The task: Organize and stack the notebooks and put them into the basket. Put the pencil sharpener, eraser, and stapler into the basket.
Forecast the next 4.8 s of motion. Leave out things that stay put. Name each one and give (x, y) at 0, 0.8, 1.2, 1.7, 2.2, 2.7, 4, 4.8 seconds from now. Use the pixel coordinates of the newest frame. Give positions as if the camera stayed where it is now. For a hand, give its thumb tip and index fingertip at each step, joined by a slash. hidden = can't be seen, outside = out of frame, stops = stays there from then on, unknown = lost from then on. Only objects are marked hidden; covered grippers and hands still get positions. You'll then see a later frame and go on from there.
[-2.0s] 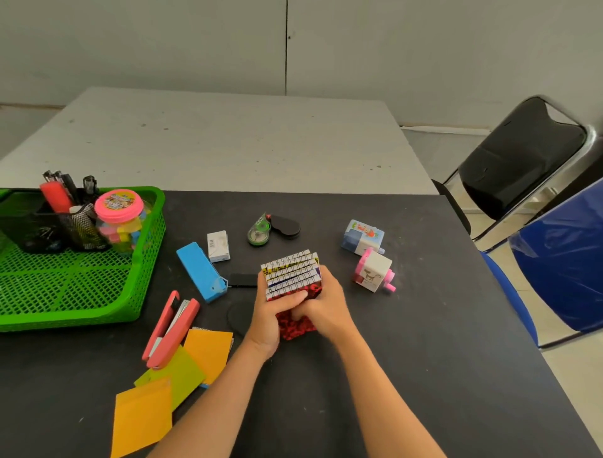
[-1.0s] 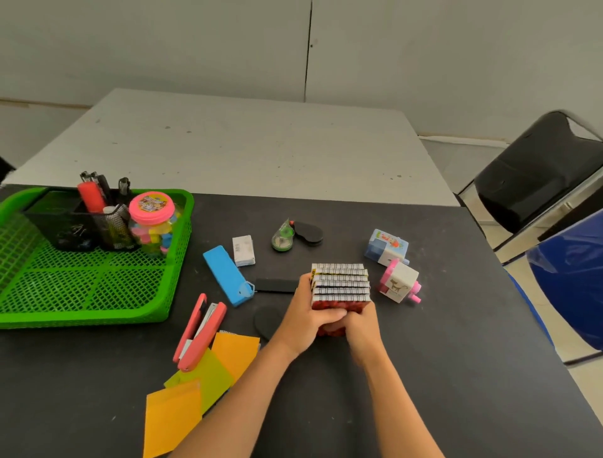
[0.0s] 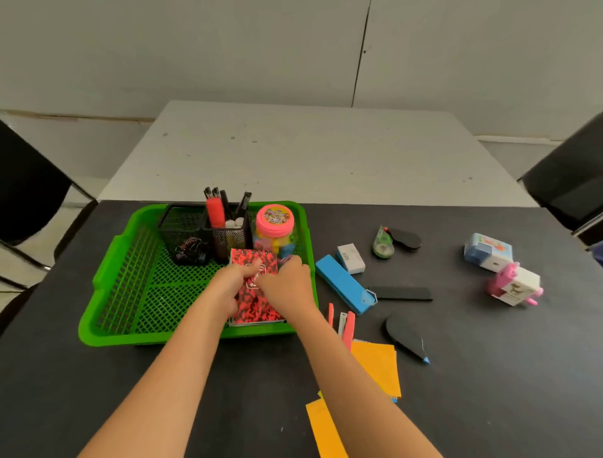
stack of red spiral notebooks: (254, 287) (276, 279) (277, 290) stops
pink stapler: (342, 326) (342, 326) (342, 326) (345, 284) (228, 264) (242, 284) stops
blue pencil sharpener: (488, 252) (488, 252) (488, 252) (488, 252) (488, 252) (488, 252) hidden (453, 256)
pink pencil sharpener: (515, 284) (515, 284) (515, 284) (515, 284) (515, 284) (515, 284) (515, 284) (491, 270)
left hand: (265, 261)/(268, 265) (284, 268)/(246, 281) (281, 255)/(256, 279) (265, 241)/(264, 243) (229, 269)/(228, 255) (236, 286)/(235, 291) (472, 280)/(444, 233) (462, 276)/(431, 239)
right hand: (256, 280)/(282, 267) (272, 302)/(283, 277) (337, 270)/(340, 264) (345, 274)/(366, 261) (255, 276)/(272, 266) (257, 287)/(273, 261) (455, 254)/(448, 228) (495, 275)/(491, 238)

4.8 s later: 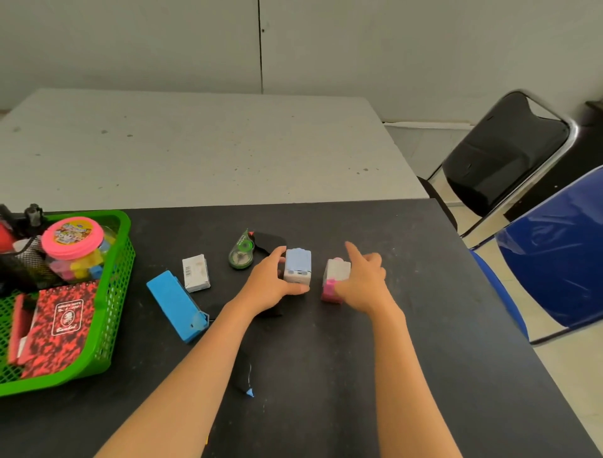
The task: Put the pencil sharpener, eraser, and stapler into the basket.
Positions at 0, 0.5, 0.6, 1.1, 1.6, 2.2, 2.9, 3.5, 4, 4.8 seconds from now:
blue pencil sharpener: (298, 265) (272, 257) (224, 247) outside outside stops
pink pencil sharpener: (336, 280) (308, 254) (270, 242) outside outside outside stops
blue plastic case: (177, 305) (177, 305) (177, 305) (177, 305) (177, 305) (177, 305) (119, 252) outside outside outside
left hand: (308, 287)/(287, 245) (280, 277)/(277, 237) (238, 271)/(232, 224) outside outside outside (23, 276)/(36, 260) outside outside outside
right hand: (339, 285)/(344, 242) (287, 271)/(305, 239) (245, 263)/(266, 227) outside outside (20, 265)/(30, 238) (145, 254)/(133, 260) outside outside (32, 263)/(35, 257)

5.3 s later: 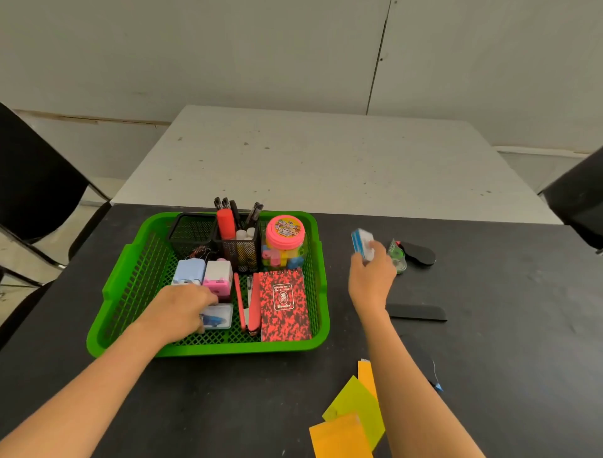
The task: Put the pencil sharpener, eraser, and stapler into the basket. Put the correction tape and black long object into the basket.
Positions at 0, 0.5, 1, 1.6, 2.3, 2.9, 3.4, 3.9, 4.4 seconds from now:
blue plastic case: (209, 317) (196, 319) stops
small binder clip box: (363, 245) (221, 292) (205, 311) stops
blue-tipped correction tape: (424, 368) (424, 368) (424, 368) (433, 370) (367, 278) (364, 256) (358, 263) (379, 292) (379, 332)
green correction tape: (397, 257) (397, 257) (397, 257) (397, 257) (398, 256) (367, 267) (361, 277) (370, 291) (373, 332)
red-tipped correction tape: (418, 253) (418, 253) (418, 253) (418, 253) (418, 253) (418, 253) (394, 250) (372, 283) (377, 331)
left hand: (205, 317)/(218, 297) (217, 295)/(224, 280) (198, 314)/(196, 310) (302, 282)/(296, 276) (357, 272)/(358, 273) (364, 256)/(363, 259) (359, 269)/(355, 263) (362, 263)/(368, 269) (369, 344)/(363, 303)
right hand: (358, 253)/(365, 242) (232, 281)/(228, 290) (227, 305)/(231, 299) (388, 335)/(405, 325) (396, 260)/(408, 259) (368, 277)/(371, 262) (407, 250)/(398, 248) (377, 281)/(375, 264) (377, 342)/(370, 305)

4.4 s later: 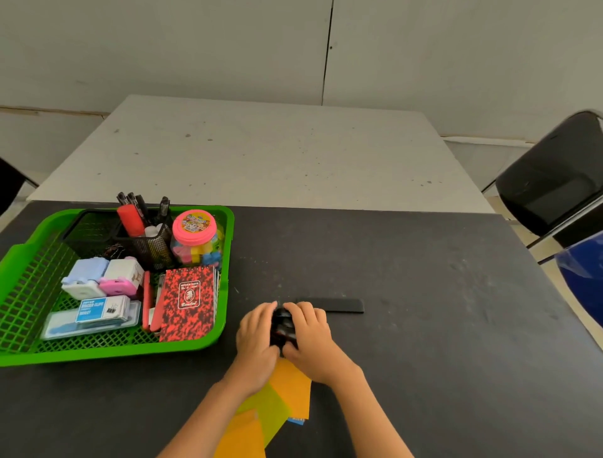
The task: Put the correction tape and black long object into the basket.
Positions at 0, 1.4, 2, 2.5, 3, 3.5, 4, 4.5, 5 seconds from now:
blue plastic case: (89, 323) (42, 326) (54, 335) (71, 334) stops
blue-tipped correction tape: (281, 328) (15, 293) (45, 289) (41, 302) (59, 303) hidden hidden hidden hidden
green correction tape: (283, 327) (29, 288) (55, 285) (51, 298) (67, 298) hidden hidden hidden hidden
red-tipped correction tape: (285, 326) (39, 281) (66, 279) (62, 293) (78, 290) (83, 287) (72, 288) (60, 288) (58, 292)
left hand: (276, 339)/(276, 298) (49, 274)/(45, 278) (72, 267)/(74, 280) (72, 284)/(69, 289) (82, 282)/(77, 281) (88, 313)/(77, 263) (92, 298)/(78, 252) (79, 306)/(62, 287) (79, 329)/(52, 311)
right hand: (282, 338)/(281, 300) (59, 324)/(64, 314) (70, 319)/(76, 318) (98, 287)/(97, 269) (100, 289)/(96, 267) (102, 288)/(94, 264) (115, 285)/(115, 253) (111, 295)/(121, 281) (109, 298)/(121, 289)

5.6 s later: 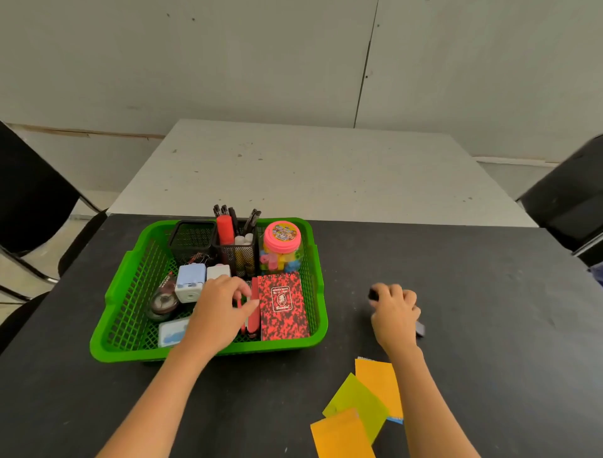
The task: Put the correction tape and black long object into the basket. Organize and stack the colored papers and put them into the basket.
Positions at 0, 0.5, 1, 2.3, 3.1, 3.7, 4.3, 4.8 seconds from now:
long flat black case: (396, 312) (249, 206) (233, 252) stops
colored paper squares: (357, 409) (357, 409) (357, 409) (391, 345) (394, 347) (406, 339) (288, 287) (296, 299)
left hand: (258, 297)/(252, 298) (206, 257)/(214, 226) (221, 260)/(218, 235) (347, 350)/(352, 349) (378, 349)/(363, 327) (375, 343)/(384, 335) (267, 278)/(255, 271) (285, 280)/(256, 277)
right hand: (377, 302)/(375, 285) (267, 192)/(262, 178) (239, 238)/(230, 224) (404, 317)/(403, 304) (383, 349)/(384, 326) (387, 347)/(389, 341) (321, 279)/(327, 255) (317, 284)/(318, 270)

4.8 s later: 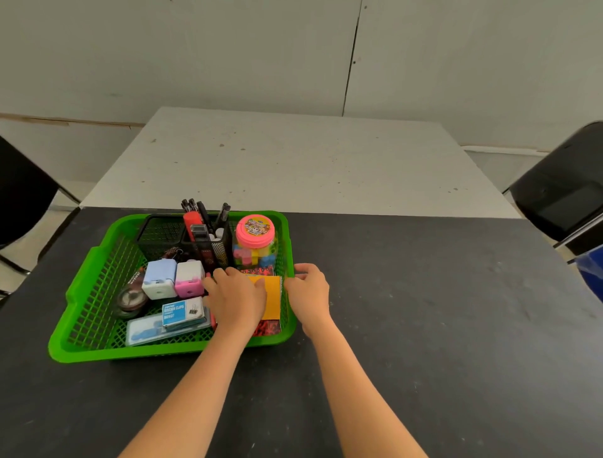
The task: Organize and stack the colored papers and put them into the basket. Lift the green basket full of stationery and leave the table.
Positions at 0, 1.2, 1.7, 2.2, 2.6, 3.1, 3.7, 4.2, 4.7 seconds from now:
stack of red spiral notebooks: (264, 312) (245, 300) (144, 304) outside outside outside outside outside outside
pink stapler: hidden (212, 299) (115, 304) outside outside outside outside outside outside
blue pencil sharpener: (159, 279) (148, 277) (35, 287) outside outside outside outside outside outside
pink pencil sharpener: (189, 279) (181, 275) (79, 282) outside outside outside outside outside outside
blue plastic case: (164, 328) (139, 329) (5, 349) outside outside outside outside outside outside
small binder clip box: (183, 313) (173, 311) (65, 323) outside outside outside outside outside outside
blue-tipped correction tape: (131, 302) (121, 300) (8, 315) outside outside outside outside outside outside
green correction tape: (132, 299) (121, 297) (8, 311) outside outside outside outside outside outside
red-tipped correction tape: (133, 295) (122, 292) (9, 307) outside outside outside outside outside outside
long flat black case: (204, 246) (199, 244) (103, 244) outside outside outside outside outside outside
colored paper squares: (262, 297) (241, 296) (127, 302) outside outside outside outside outside outside
green plastic basket: (177, 286) (184, 279) (87, 282) outside outside outside outside outside outside
left hand: (257, 275)/(228, 272) (73, 295)/(57, 279) outside outside outside outside outside outside outside
right hand: (289, 279)/(290, 265) (283, 262)/(279, 276) (193, 259)/(183, 275) (33, 262)/(11, 278) outside outside outside outside outside

